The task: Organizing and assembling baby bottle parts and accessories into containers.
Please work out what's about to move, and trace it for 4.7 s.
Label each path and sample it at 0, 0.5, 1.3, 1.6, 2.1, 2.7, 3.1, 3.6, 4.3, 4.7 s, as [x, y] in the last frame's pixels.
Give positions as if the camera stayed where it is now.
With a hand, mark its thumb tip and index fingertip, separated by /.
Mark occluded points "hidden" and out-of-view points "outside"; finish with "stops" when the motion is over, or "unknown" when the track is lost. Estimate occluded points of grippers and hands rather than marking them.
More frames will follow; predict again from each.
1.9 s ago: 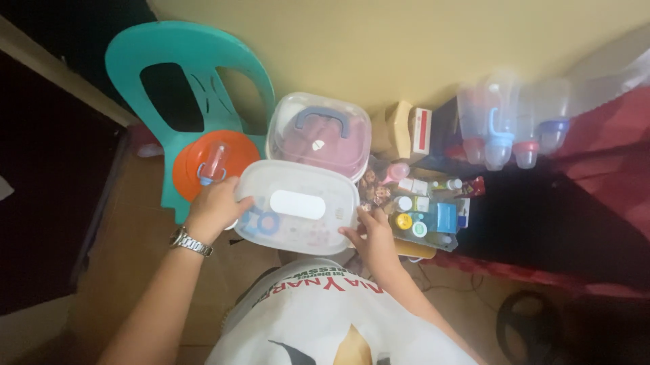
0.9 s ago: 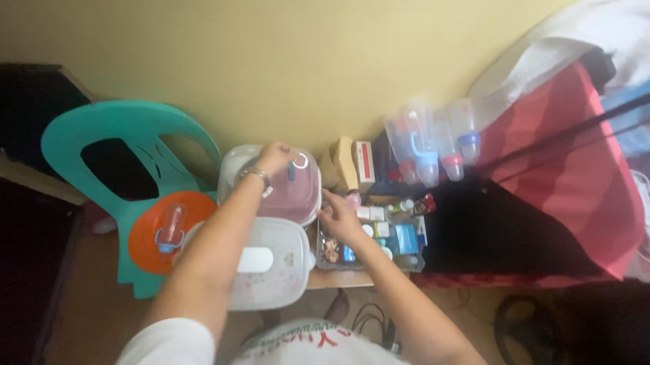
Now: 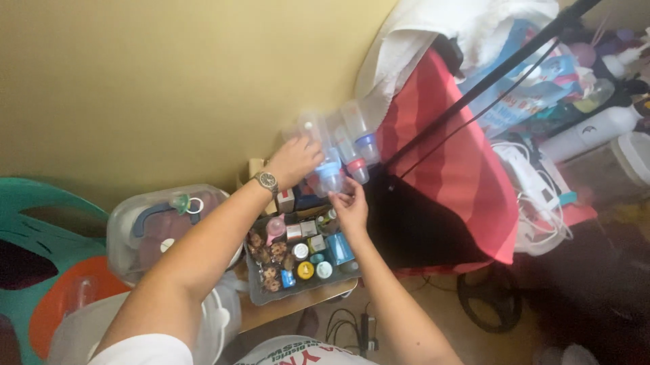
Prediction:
pink box with clear lid and blue handle: [165, 233] [165, 233] [165, 233] [165, 233] [172, 241] [171, 242] [187, 239] [183, 240] [178, 232] [178, 232]
baby bottle with light blue handles: [322, 158] [319, 146] [129, 206] [130, 209] [116, 206] [110, 204] [121, 203] [126, 200] [96, 192] [96, 192]
left hand: [313, 163]/[318, 157] [301, 158]/[306, 152] [138, 215]/[127, 223] [141, 219]/[130, 226] [129, 217]/[117, 221] [132, 221]/[112, 223] [130, 219]/[123, 218] [131, 211]/[120, 211] [119, 207]/[47, 188] [268, 177]/[295, 157]
right hand: [329, 194]/[346, 178] [322, 186]/[338, 165] [176, 251]/[172, 210] [169, 258]/[163, 219] [185, 258]/[181, 220] [208, 268]/[193, 233] [216, 259]/[191, 239] [218, 265]/[187, 236] [218, 251]/[223, 209] [330, 174]/[363, 154]

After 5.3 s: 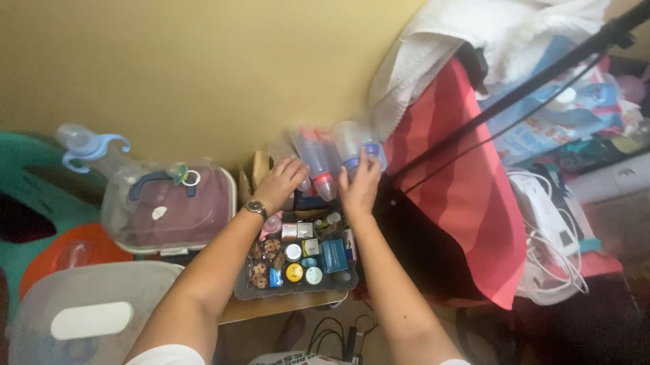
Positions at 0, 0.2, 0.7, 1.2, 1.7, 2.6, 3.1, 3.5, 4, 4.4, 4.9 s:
baby bottle with pink collar: [292, 170] [281, 172] [162, 157] [141, 167] [126, 163] [130, 159] stops
baby bottle with dark blue collar: [350, 152] [346, 158] [280, 180] [176, 210] [125, 206] [115, 202] stops
baby bottle with pink collar: hidden hidden hidden hidden hidden hidden [309, 165] [314, 176] [181, 171] [137, 185] [135, 182]
baby bottle with pink collar: [318, 165] [318, 165] [318, 165] [318, 165] [318, 165] [318, 165] [318, 165] [333, 167] [319, 170] [297, 174] [303, 171]
small baby bottle with blue collar: [373, 148] [373, 148] [373, 148] [373, 148] [373, 148] [373, 148] [373, 148] [373, 148] [373, 148] [361, 152] [347, 157]
left hand: [295, 182]/[306, 168] [283, 182]/[292, 167] [167, 151]/[151, 121] [149, 150]/[145, 137] [140, 164]/[135, 131] [132, 183]/[134, 161] [306, 192]/[321, 180] [316, 186]/[326, 176] [185, 177]/[165, 152] [137, 191]/[118, 169] [132, 188]/[101, 164]
right hand: [343, 170]/[364, 149] [340, 175]/[362, 154] [287, 194]/[295, 175] [195, 221]/[198, 193] [133, 215]/[131, 190] [230, 194]/[235, 172] [342, 197]/[358, 187] [336, 189]/[352, 184] [339, 184]/[356, 180] [332, 187]/[348, 179] [330, 184]/[347, 175]

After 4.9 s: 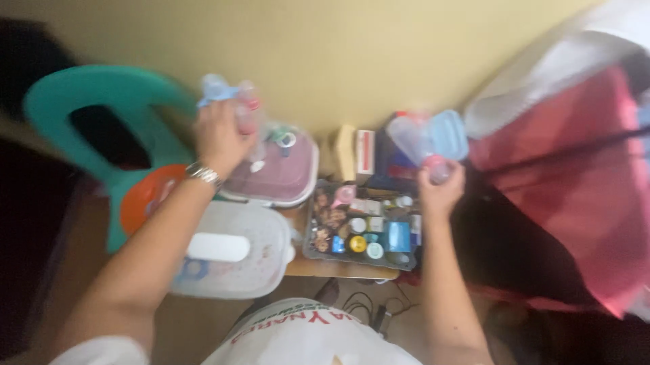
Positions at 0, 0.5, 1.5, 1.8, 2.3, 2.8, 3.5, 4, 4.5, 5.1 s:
baby bottle with pink collar: [420, 150] [448, 191] [399, 204] [308, 172] [267, 160] [272, 159] [283, 147] stops
small baby bottle with blue collar: [449, 144] [442, 147] [371, 132] [225, 158] [236, 167] [238, 164] [235, 158] [268, 153] stops
small container with light blue lid: [448, 136] [448, 136] [448, 136] [448, 136] [448, 136] [448, 136] [448, 136] [447, 139] [421, 136] [434, 136]
left hand: [250, 134]/[232, 107] [411, 149]/[416, 146] [372, 148]/[358, 111] [236, 167]/[217, 145] [242, 177]/[236, 155] [248, 174]/[230, 151] [242, 170]/[216, 150] [335, 186]/[325, 176] [420, 168]/[422, 146] [496, 275]/[536, 245]
right hand: [426, 168]/[446, 162] [447, 213]/[467, 201] [406, 217]/[418, 195] [309, 177]/[316, 153] [271, 163]/[277, 135] [270, 170]/[281, 138] [289, 180]/[307, 144] [460, 148]/[481, 140] [422, 152]/[426, 152] [495, 294]/[488, 274]

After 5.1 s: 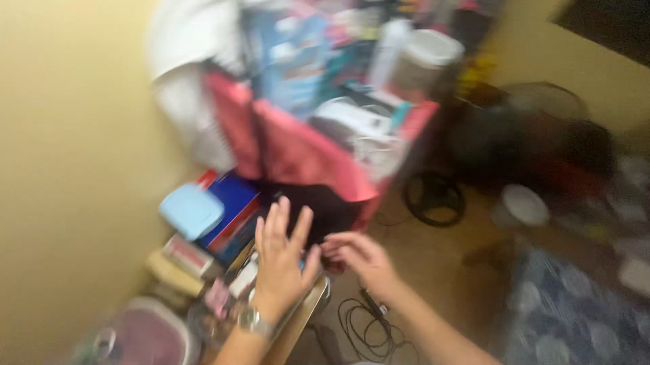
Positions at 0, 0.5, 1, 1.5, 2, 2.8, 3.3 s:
small container with light blue lid: [192, 212] [192, 212] [192, 212] [192, 212] [214, 175] [207, 173] [187, 191]
clear canister with white lid: [422, 63] [422, 63] [515, 75] [401, 208] [232, 143] [230, 131] [212, 145]
left hand: [317, 247]/[303, 208] [471, 196]/[490, 133] [491, 165]/[494, 94] [226, 147]/[215, 135] [221, 194]/[220, 189] [231, 188]/[229, 183] [220, 216]/[174, 192]
right hand: [342, 250]/[330, 239] [431, 100]/[484, 80] [470, 94]/[521, 78] [388, 241]/[443, 185] [226, 171]/[254, 135] [219, 157]/[244, 125] [222, 206]/[219, 162]

